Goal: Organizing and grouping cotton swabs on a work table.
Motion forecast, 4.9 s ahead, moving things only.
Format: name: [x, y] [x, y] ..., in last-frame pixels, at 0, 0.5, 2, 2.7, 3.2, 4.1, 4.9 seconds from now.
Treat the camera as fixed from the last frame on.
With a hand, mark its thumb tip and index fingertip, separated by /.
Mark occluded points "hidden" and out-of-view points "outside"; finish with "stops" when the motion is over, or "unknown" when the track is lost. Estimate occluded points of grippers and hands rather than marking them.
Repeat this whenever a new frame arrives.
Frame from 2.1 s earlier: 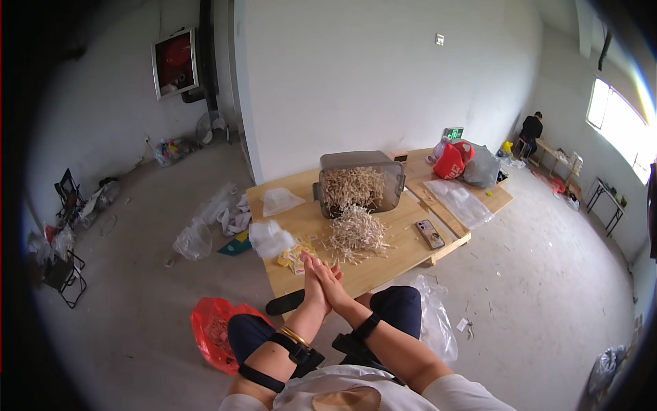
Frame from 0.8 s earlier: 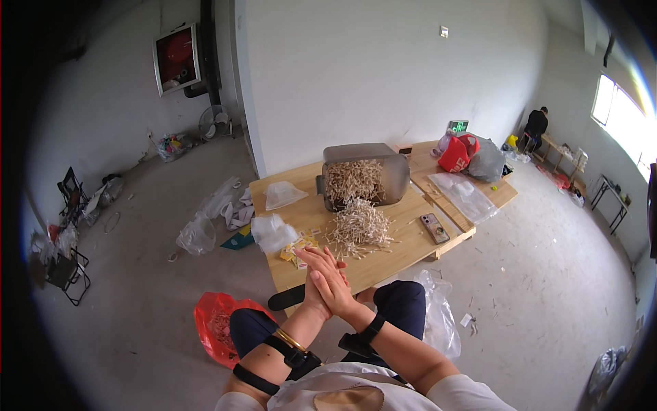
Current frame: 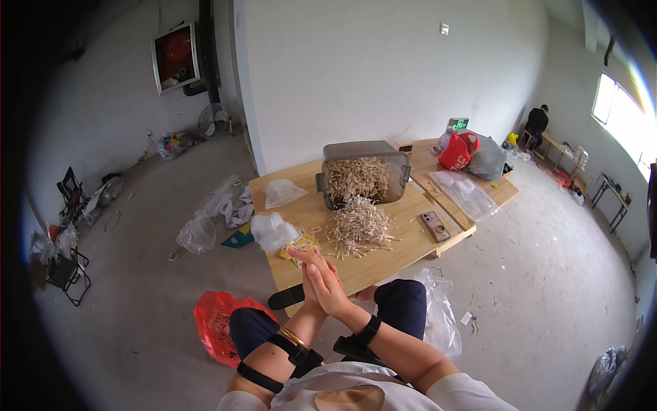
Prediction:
left hand: [304, 262]/[318, 262] [300, 265]/[324, 263] [310, 263]/[334, 262] [314, 272]/[316, 262] [321, 280]/[318, 273] [338, 310]/[325, 287] [330, 321]/[320, 297]
right hand: [308, 268]/[293, 252] [301, 271]/[292, 256] [316, 277]/[315, 256] [325, 267]/[309, 272] [337, 285]/[339, 277] [354, 277]/[355, 273] [343, 272]/[343, 269]

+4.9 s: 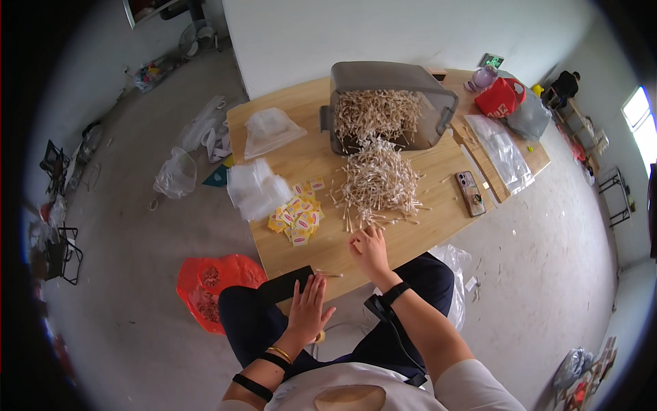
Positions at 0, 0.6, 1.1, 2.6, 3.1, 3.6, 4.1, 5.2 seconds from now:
wooden cotton swab: hidden hidden hidden [345, 218] [350, 232] [349, 239] [363, 249] [356, 243]
left hand: [334, 309]/[323, 279] [332, 299]/[325, 275] [335, 296]/[328, 270] [339, 296]/[332, 267] [338, 294]/[332, 266] [338, 295]/[333, 267] [338, 291]/[332, 263] [304, 295]/[297, 277]
right hand: [352, 244]/[353, 241] [341, 271]/[341, 267] [359, 257]/[360, 252] [355, 238]/[344, 226] [360, 241]/[357, 233] [351, 240]/[350, 237] [381, 256]/[380, 252] [364, 268]/[363, 264]

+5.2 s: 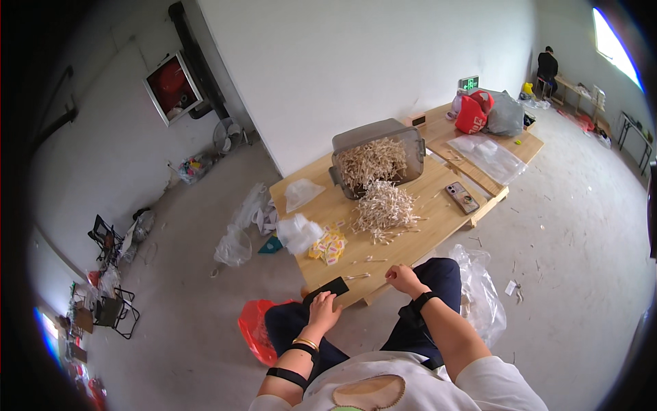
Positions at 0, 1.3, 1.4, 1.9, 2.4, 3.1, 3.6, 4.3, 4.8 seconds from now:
wooden cotton swab: [377, 260] [374, 261] [376, 260] [359, 270] [359, 266] [359, 259] stops
wooden cotton swab: hidden hidden hidden hidden hidden [384, 255] [387, 255] [381, 253] [368, 270]
left hand: [341, 307]/[335, 294] [358, 300]/[350, 283] [359, 298]/[353, 281] [361, 290]/[357, 284] [372, 278]/[364, 261] [368, 296]/[360, 275] [343, 282]/[339, 277] [354, 294]/[352, 285] [371, 302]/[363, 279]
right hand: [387, 279]/[386, 277] [384, 275]/[384, 272] [392, 269]/[393, 265] [372, 275]/[372, 270] [388, 258]/[385, 250] [388, 263]/[384, 254] [394, 258]/[396, 254] [386, 255]/[388, 252] [376, 274]/[376, 271]

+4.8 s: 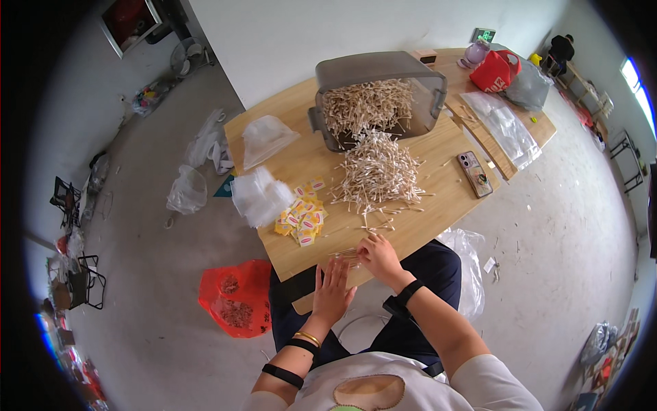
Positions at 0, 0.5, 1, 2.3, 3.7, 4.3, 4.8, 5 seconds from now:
wooden cotton swab: hidden hidden hidden hidden [384, 230] [350, 247] stops
right hand: [361, 256]/[361, 253] [384, 237]/[384, 229] [381, 236]/[381, 232] [392, 233]/[393, 229] [401, 229]/[405, 223] [360, 247]/[360, 244] stops

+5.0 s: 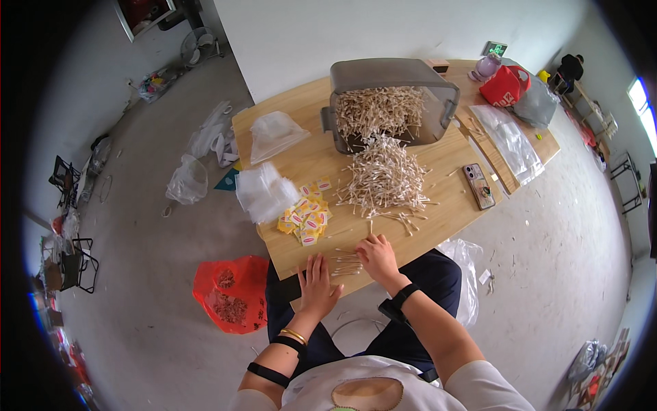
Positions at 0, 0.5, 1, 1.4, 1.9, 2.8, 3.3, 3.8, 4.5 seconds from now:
left hand: [341, 286]/[324, 258] [341, 287]/[325, 257] [344, 294]/[333, 265] [342, 297]/[339, 270] [347, 296]/[344, 269] stops
right hand: [360, 253]/[357, 249] [380, 252]/[373, 247] [384, 256]/[379, 252] [383, 260]/[379, 256] unknown

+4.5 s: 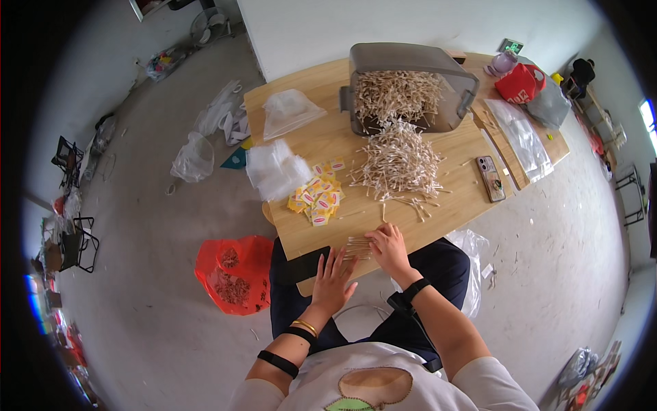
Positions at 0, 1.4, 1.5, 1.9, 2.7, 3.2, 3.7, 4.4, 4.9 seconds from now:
left hand: [356, 285]/[357, 257] [367, 272]/[358, 242] [367, 270]/[358, 240] [363, 275]/[354, 243] [354, 274]/[351, 245] [355, 277]/[350, 250] [353, 277]/[345, 250] [355, 275]/[349, 247] [338, 271]/[320, 243]
right hand: [373, 244]/[369, 236] [388, 247]/[382, 240] [388, 247]/[383, 240] [387, 246]/[382, 241] [373, 252]/[364, 244] [374, 247]/[364, 238] [383, 240]/[379, 234] stops

